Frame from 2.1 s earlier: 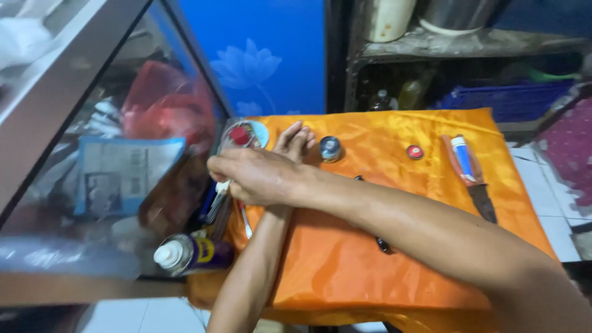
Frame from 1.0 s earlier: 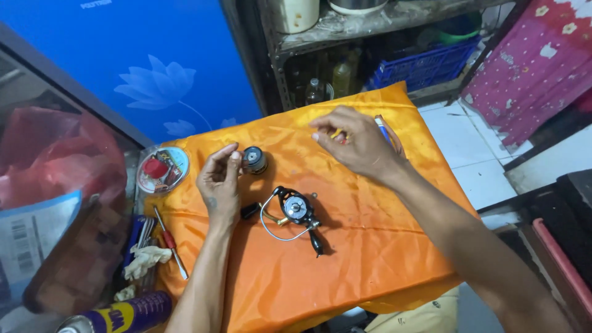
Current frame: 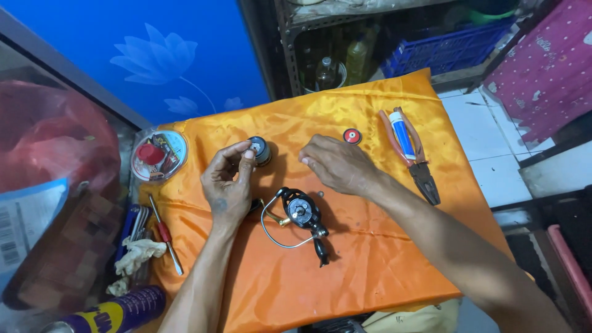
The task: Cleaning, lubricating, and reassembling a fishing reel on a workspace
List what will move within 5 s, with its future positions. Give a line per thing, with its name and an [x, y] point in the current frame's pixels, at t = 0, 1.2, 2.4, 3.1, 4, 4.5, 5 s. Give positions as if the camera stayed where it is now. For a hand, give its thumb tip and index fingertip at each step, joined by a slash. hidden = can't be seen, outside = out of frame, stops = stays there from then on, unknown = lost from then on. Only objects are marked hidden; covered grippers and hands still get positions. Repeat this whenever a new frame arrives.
right hand: [308, 160]/[309, 161] [304, 208]/[296, 203] [299, 220]/[292, 212] [300, 222]/[294, 217] stops

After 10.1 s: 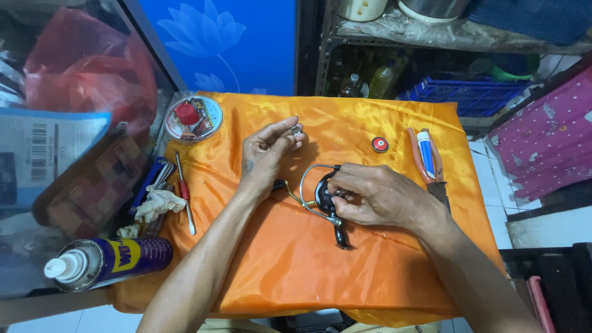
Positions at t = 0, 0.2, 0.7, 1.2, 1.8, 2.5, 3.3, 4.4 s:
blue and white grease tube: [426, 154] [426, 154] [426, 154] [426, 154] [426, 154] [426, 154] [417, 143] [468, 124]
right hand: [334, 201]/[337, 196] [339, 196]/[334, 195] [338, 196]/[332, 193] [345, 185]/[340, 175] [182, 248]/[156, 206] [430, 149]/[436, 132] [419, 150]/[425, 134] [467, 113]/[459, 111]

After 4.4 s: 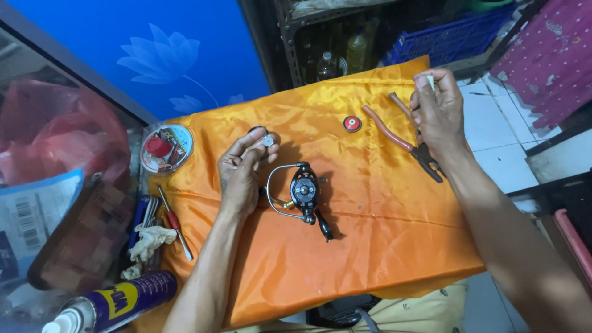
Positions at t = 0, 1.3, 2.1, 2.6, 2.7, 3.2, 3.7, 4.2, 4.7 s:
blue and white grease tube: [428, 88] [414, 115] [417, 118] [413, 120] [413, 120] [412, 120] [411, 122] [406, 124] [411, 136]
right hand: [422, 78]/[417, 77] [406, 105]/[405, 116] [399, 121]/[409, 104] [392, 111]/[405, 104] [390, 111]/[404, 104] [392, 112]/[406, 106] [392, 123]/[404, 98] [396, 138]/[410, 92] [334, 196]/[323, 176]

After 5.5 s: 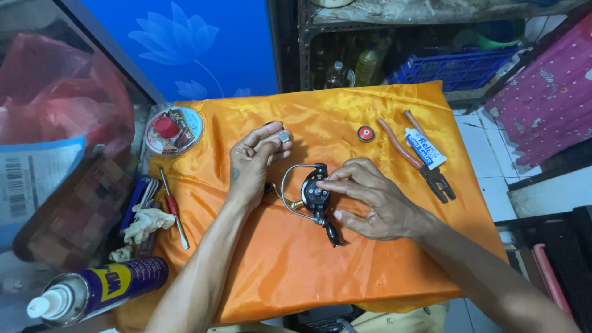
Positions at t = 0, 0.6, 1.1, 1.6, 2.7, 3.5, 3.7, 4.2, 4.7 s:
right hand: [336, 211]/[321, 185] [340, 210]/[325, 189] [338, 213]/[323, 190] [340, 213]/[324, 197] [331, 196]/[325, 190] [325, 194]/[325, 188] [323, 194]/[324, 188] [312, 204]/[321, 198] [332, 193]/[329, 193]

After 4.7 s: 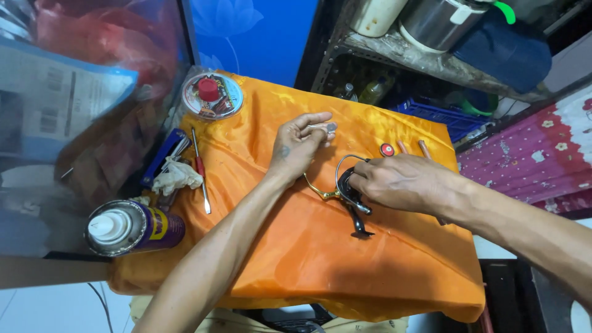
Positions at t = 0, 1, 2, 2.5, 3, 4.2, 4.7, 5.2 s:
black spinning fishing reel: [350, 189] [358, 175] stops
small round silver reel part: [331, 128] [349, 147] stops
left hand: [325, 133]/[329, 115] [346, 151]/[350, 135] [351, 156]/[352, 139] stops
right hand: [373, 184]/[367, 184] [380, 176]/[385, 171] stops

